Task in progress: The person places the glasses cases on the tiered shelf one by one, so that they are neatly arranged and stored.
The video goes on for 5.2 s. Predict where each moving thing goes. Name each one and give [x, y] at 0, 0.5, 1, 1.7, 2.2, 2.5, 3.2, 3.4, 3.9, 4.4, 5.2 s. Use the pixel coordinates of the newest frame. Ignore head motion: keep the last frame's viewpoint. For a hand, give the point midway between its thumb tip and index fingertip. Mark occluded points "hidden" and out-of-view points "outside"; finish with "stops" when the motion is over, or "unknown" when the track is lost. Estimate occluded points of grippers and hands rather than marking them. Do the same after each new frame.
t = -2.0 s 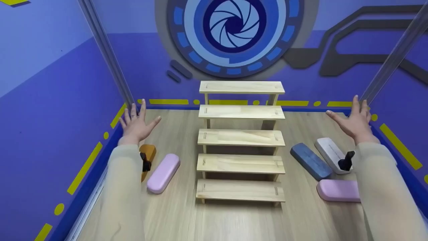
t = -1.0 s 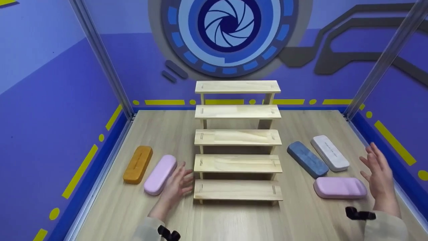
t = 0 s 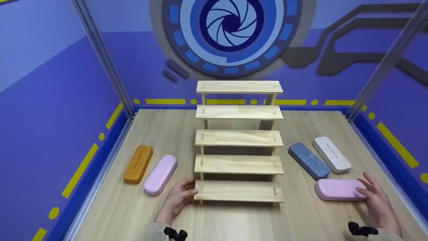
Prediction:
pink glasses case: [341, 189] [339, 192] [334, 197] [333, 195] [332, 192] [336, 186] [334, 163] [330, 153] [321, 125] [297, 102] [260, 80]
right hand: [361, 180] [358, 194] [349, 203] [348, 199] [346, 196] [351, 192] [351, 170] [348, 161] [338, 133] [315, 107] [277, 83]

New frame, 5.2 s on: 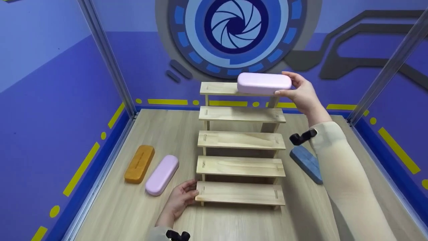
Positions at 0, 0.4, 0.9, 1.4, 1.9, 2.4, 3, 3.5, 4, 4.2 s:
pink glasses case: [264, 83] [252, 84] [246, 84] stops
right hand: [280, 86] [268, 84] [262, 84] [262, 85] [261, 85] [263, 86] [273, 88] [291, 92] [310, 110] [321, 121]

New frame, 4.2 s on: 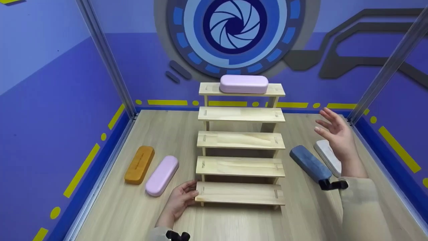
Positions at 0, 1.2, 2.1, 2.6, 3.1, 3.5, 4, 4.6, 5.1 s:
blue glasses case: [310, 164] [310, 164] [310, 162] [310, 162] [312, 162] [316, 157] [323, 145] [325, 127] [306, 117]
right hand: [320, 120] [330, 168] [321, 172] [322, 172] [325, 170] [328, 166] [337, 156] [339, 140] [323, 127]

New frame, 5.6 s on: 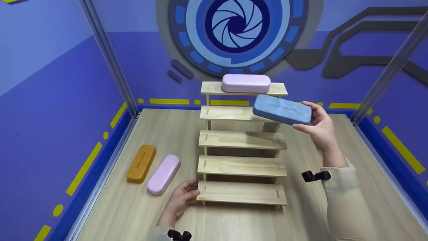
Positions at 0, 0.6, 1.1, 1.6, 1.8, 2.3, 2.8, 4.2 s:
blue glasses case: [282, 110] [255, 106] [247, 108] stops
right hand: [300, 117] [272, 110] [264, 109] [262, 111] [262, 111] [263, 112] [273, 113] [335, 142]

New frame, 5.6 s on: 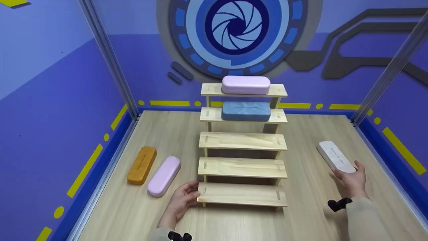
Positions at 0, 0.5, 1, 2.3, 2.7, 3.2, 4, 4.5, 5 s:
white glasses case: [336, 158] [336, 158] [337, 158] [344, 150] [345, 140] [340, 127] [307, 126] [280, 130] [257, 134]
right hand: [347, 166] [346, 170] [349, 167] [356, 160] [358, 151] [357, 139] [325, 136] [299, 136] [276, 137]

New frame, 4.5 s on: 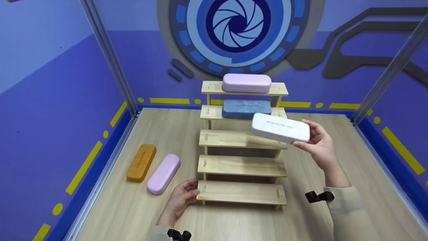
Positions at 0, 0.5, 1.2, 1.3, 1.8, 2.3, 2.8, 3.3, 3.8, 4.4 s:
white glasses case: [281, 129] [258, 132] [244, 135] stops
right hand: [299, 135] [276, 136] [263, 137] [262, 137] [262, 138] [262, 138] [268, 139] [282, 143] [296, 157] [288, 178]

